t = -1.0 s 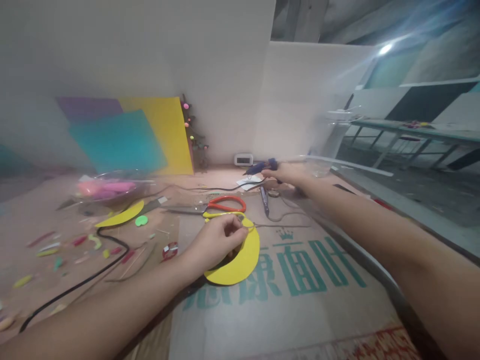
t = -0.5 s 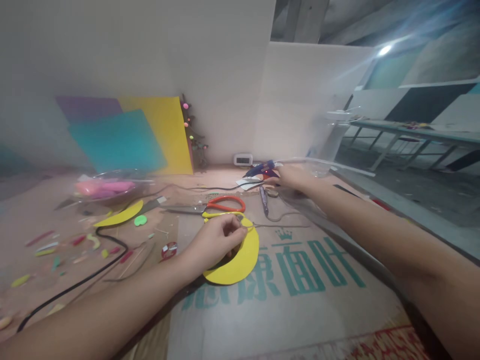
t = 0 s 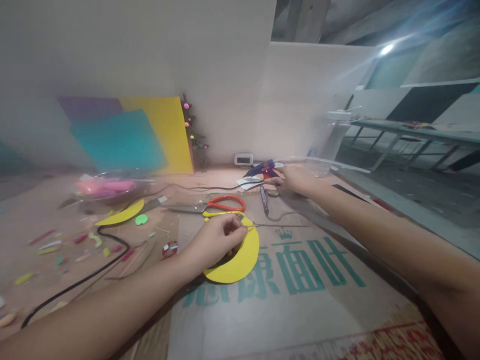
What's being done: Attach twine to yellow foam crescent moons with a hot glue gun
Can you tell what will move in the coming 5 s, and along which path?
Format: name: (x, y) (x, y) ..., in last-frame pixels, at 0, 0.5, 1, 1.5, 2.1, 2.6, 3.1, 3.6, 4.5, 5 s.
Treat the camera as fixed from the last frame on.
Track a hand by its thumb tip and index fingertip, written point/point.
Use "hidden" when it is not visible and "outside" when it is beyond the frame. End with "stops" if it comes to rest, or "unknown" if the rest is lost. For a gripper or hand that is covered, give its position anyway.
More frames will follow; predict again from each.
yellow foam crescent moon: (245, 260) (245, 260) (247, 264) (249, 270) (249, 270) (250, 271) (251, 273) (252, 274) (252, 274) (252, 259)
piece of twine: (274, 225) (264, 226) (251, 223) (251, 225) (252, 222) (251, 226) (249, 227) (249, 228) (250, 228) (250, 218)
left hand: (248, 228)/(239, 235) (247, 229)/(239, 235) (249, 235)/(241, 241) (251, 241)/(245, 247) (251, 242)/(244, 248) (251, 243)/(246, 248) (252, 246)/(246, 250) (253, 245)/(247, 250) (254, 246)/(247, 250) (252, 232)/(245, 240)
right hand: (268, 179)/(274, 171) (258, 202)/(254, 199) (254, 223)/(249, 218) (253, 220)/(256, 223) (257, 217)/(250, 211) (253, 228)/(247, 218) (253, 225)/(248, 226) (256, 228)/(248, 231) (253, 229)/(250, 228) (253, 228)/(261, 235)

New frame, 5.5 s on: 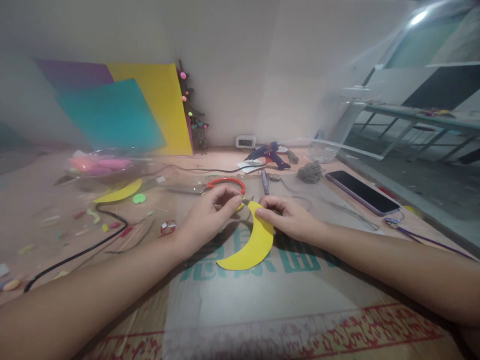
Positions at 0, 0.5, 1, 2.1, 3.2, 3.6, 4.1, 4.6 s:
left hand: (243, 198)/(241, 200) (244, 199)/(242, 210) (246, 202)/(243, 211) (244, 200)/(243, 207) (244, 201)/(244, 204) (245, 201)/(244, 207) (244, 199)/(243, 205) (242, 200)/(242, 202)

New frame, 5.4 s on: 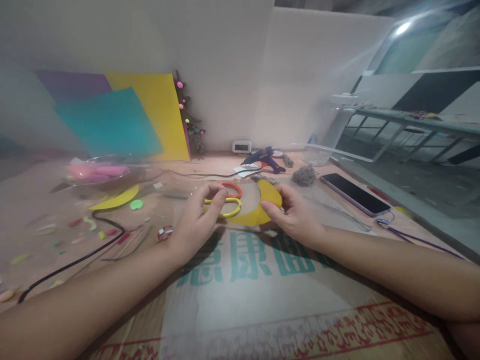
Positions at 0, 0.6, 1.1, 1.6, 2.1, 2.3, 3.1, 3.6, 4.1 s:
blue hot glue gun: (263, 156) (263, 156) (263, 156) (263, 156) (263, 156) (263, 156) (263, 156) (261, 157) (279, 148)
yellow foam crescent moon: (262, 212) (251, 215) (251, 211) (249, 211) (249, 212) (250, 208) (259, 224) stops
piece of twine: hidden hidden hidden hidden (243, 208) (244, 211) (247, 225) stops
left hand: (228, 193)/(229, 196) (248, 222)/(252, 221) (247, 213)/(256, 202) (253, 223)/(249, 217) (237, 205)/(236, 217) (236, 202)/(236, 212) (239, 202)/(234, 217) (240, 204)/(232, 220) (239, 206)/(232, 219)
right hand: (260, 203)/(268, 205) (247, 220)/(252, 214) (243, 230)/(243, 208) (243, 230)/(245, 210) (245, 225)/(248, 204) (253, 211)/(250, 200) (282, 170)/(278, 161) (265, 169)/(268, 166) (271, 161)/(275, 170)

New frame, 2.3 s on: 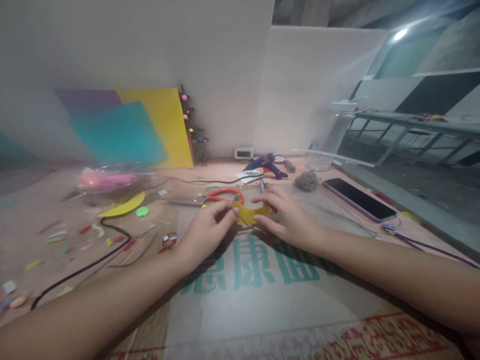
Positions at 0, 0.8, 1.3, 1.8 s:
blue hot glue gun: (265, 162) (265, 162) (263, 163) (279, 155)
yellow foam crescent moon: (252, 214) (262, 230) stops
piece of twine: (246, 218) (250, 232) stops
right hand: (256, 218)/(253, 206) (283, 176)/(280, 167) (267, 175)/(270, 172) (272, 167)/(276, 176)

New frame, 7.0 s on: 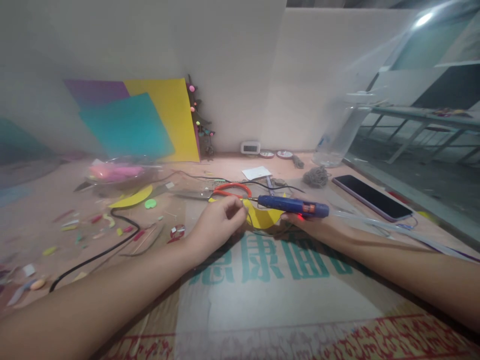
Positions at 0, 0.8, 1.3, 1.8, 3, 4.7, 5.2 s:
blue hot glue gun: (299, 190) (311, 155) (275, 147) (258, 148) (277, 136) hidden hidden
piece of twine: (260, 228) (270, 234) (274, 234) (274, 234) (276, 233) (278, 232) (292, 219)

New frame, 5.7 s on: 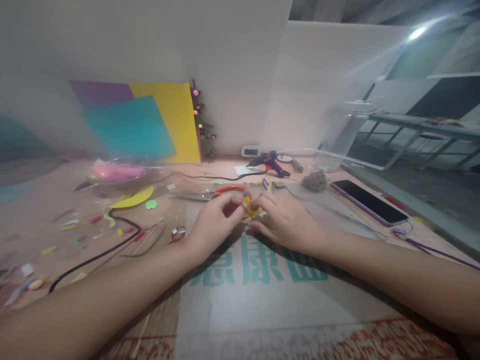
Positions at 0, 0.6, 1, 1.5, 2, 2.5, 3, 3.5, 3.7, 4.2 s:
yellow foam crescent moon: (252, 209) (253, 206) (267, 218) (266, 243) (264, 244) (264, 245) (264, 246) (267, 250) (266, 247) (266, 253)
piece of twine: (276, 211) (259, 200) (278, 186) (258, 208) (259, 213) stops
left hand: (246, 207)/(246, 211) (239, 195)/(238, 199) (244, 200)/(242, 205) (249, 209)/(242, 218) (248, 211)/(242, 221) (250, 212)/(245, 222) (251, 213)/(245, 222) (254, 214)/(250, 221) (253, 213)/(247, 220) (254, 216)/(248, 224)
right hand: (250, 225)/(255, 213) (274, 198)/(266, 193) (288, 186)/(283, 190) (262, 200)/(252, 204) (261, 208)/(256, 209) (259, 209)/(254, 208) (260, 209)/(259, 206) (257, 214)/(258, 209) (261, 205)/(259, 205) (259, 206)/(262, 211)

